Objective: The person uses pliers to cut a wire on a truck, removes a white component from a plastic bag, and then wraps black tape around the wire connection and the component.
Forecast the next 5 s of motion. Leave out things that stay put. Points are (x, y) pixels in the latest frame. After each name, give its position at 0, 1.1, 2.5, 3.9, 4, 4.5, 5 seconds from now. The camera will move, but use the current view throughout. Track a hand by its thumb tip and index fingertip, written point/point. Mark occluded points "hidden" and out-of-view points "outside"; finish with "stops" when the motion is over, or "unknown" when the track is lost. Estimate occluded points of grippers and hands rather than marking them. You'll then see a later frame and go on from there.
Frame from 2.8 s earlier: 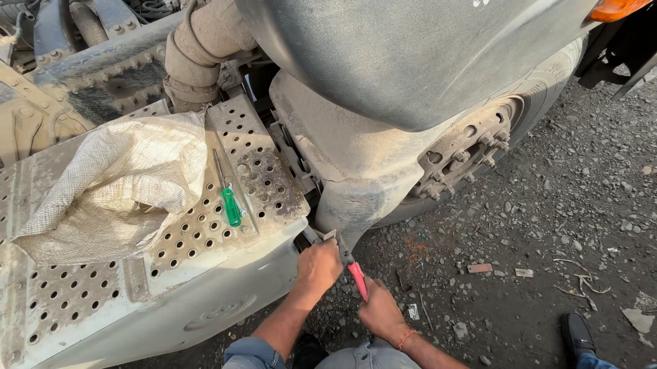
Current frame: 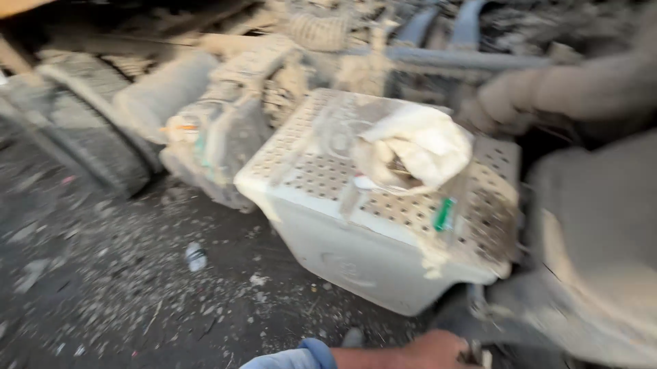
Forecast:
right hand: (423, 351)/(422, 342) outside/(482, 361) outside/(478, 363) outside/(479, 364) outside/(477, 363) outside/(480, 367) outside/(480, 366)

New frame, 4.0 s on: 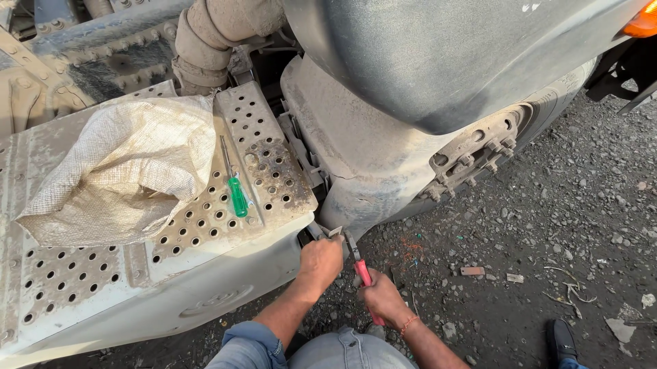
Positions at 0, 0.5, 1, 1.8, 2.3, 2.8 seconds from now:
red-handled pliers: (361, 269) (360, 268) (358, 266) (450, 266) (442, 350) (427, 345)
left hand: (336, 245)/(336, 245) (338, 247)/(337, 248) (347, 250)/(339, 248) (365, 278)/(357, 251) (338, 249)/(341, 252) (331, 358)/(329, 358)
right hand: (360, 295)/(358, 285) (366, 292)/(361, 285) (370, 291)/(361, 284) (433, 287)/(434, 272) (445, 365)/(439, 352) (432, 366)/(425, 355)

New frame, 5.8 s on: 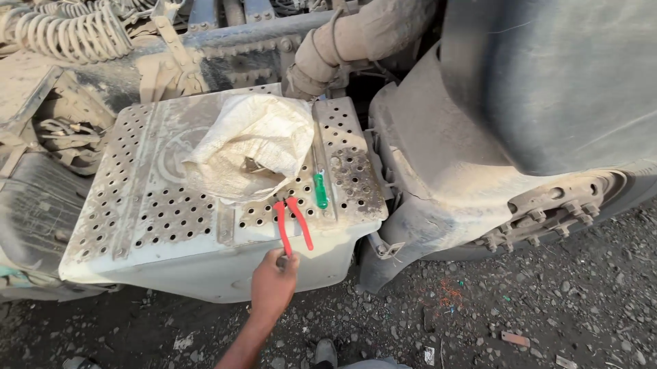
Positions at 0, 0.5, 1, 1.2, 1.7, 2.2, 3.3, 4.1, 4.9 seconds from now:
white oval component with wires: hidden hidden hidden hidden (361, 310) (414, 314) (408, 299) (411, 302) (434, 313)
small clear plastic bag: hidden hidden hidden hidden (366, 312) (419, 317) (441, 312) (461, 332) hidden
left hand: (295, 260)/(286, 259) (247, 204)/(226, 192) (233, 191)/(232, 180) (218, 203)/(212, 188) (329, 309)/(341, 292) (395, 288)/(404, 282) (394, 271)/(396, 291) (399, 293)/(405, 279) (429, 307)/(434, 291)

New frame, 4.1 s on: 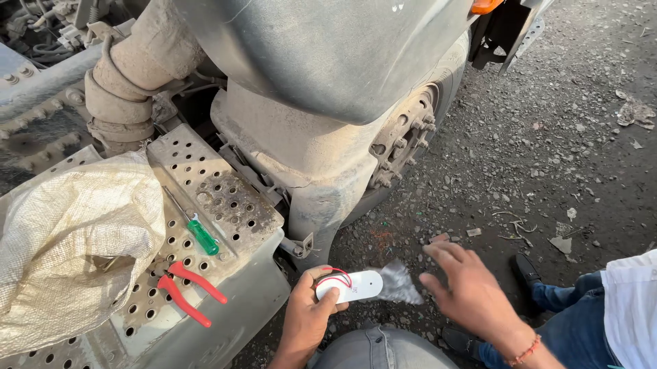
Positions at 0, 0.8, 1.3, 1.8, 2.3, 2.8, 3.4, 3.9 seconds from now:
white oval component with wires: (349, 286) (369, 285) (369, 291) (357, 304) (342, 321) (322, 312) (293, 346) (242, 365)
left hand: (335, 287)/(333, 269) (362, 285)/(358, 267) (364, 280)/(357, 280) (353, 287)/(347, 290) (335, 299)/(340, 304) (306, 296)/(314, 304) (285, 336)/(295, 338) (240, 349)/(256, 354)
right hand: (419, 277)/(423, 243) (366, 266)/(362, 267) (368, 271)/(367, 267) (348, 285)/(343, 276) (341, 291)/(340, 290) (335, 289)/(333, 287) (267, 331)/(274, 324) (196, 315)/(170, 275)

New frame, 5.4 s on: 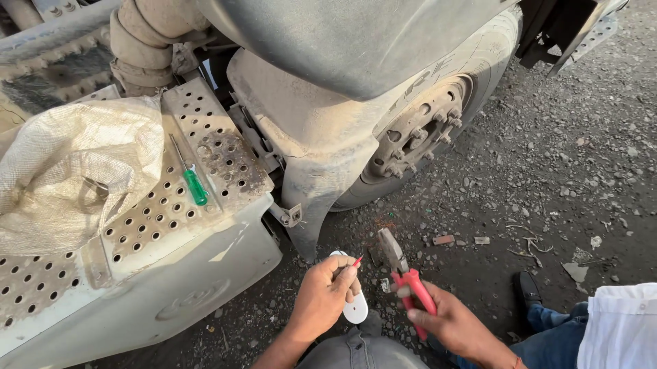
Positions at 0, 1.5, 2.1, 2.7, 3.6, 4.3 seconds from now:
red-handled pliers: (407, 280) outside (421, 326) (351, 308) (361, 307) (346, 324)
white oval component with wires: (349, 290) (312, 349) (326, 346) (351, 356) (338, 367) (337, 323)
left hand: (356, 269)/(360, 272) outside/(315, 367) (341, 357)/(329, 363) outside (336, 335)/(345, 346) (340, 332)/(341, 337)
right hand: (410, 312)/(398, 292) outside (406, 358)/(405, 335) (349, 342)/(361, 328) (358, 343)/(356, 319) (353, 359)/(345, 338)

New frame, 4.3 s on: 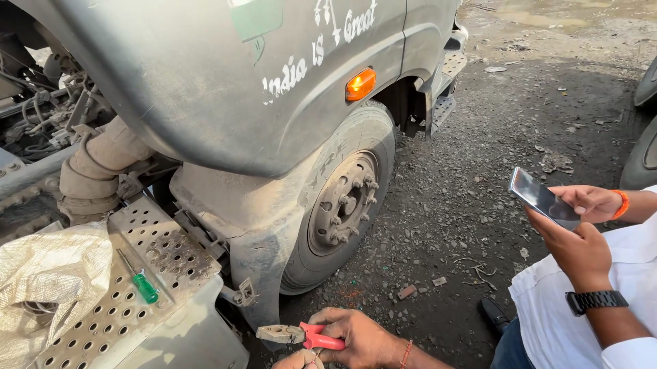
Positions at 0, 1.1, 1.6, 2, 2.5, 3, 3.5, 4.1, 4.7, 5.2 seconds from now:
red-handled pliers: (309, 335) (342, 312) (352, 355) (354, 363) (353, 355) (361, 355) (380, 293) (172, 323) (145, 336) (145, 336)
white oval component with wires: (313, 361) (308, 338) (307, 340) (318, 346) (321, 345) (321, 352) outside outside outside outside
left hand: (318, 367)/outside (305, 343)/(312, 338) (313, 344)/(314, 348) (316, 352)/(315, 358) (310, 353)/(316, 364) (315, 355)/(319, 361) outside outside outside (251, 366)/(259, 361)
right hand: (322, 363)/(311, 349) (349, 352)/(341, 336) outside/(348, 367) outside/(350, 366) outside/(348, 355) outside (378, 334)/(365, 321) (180, 355)/(174, 335) outside outside

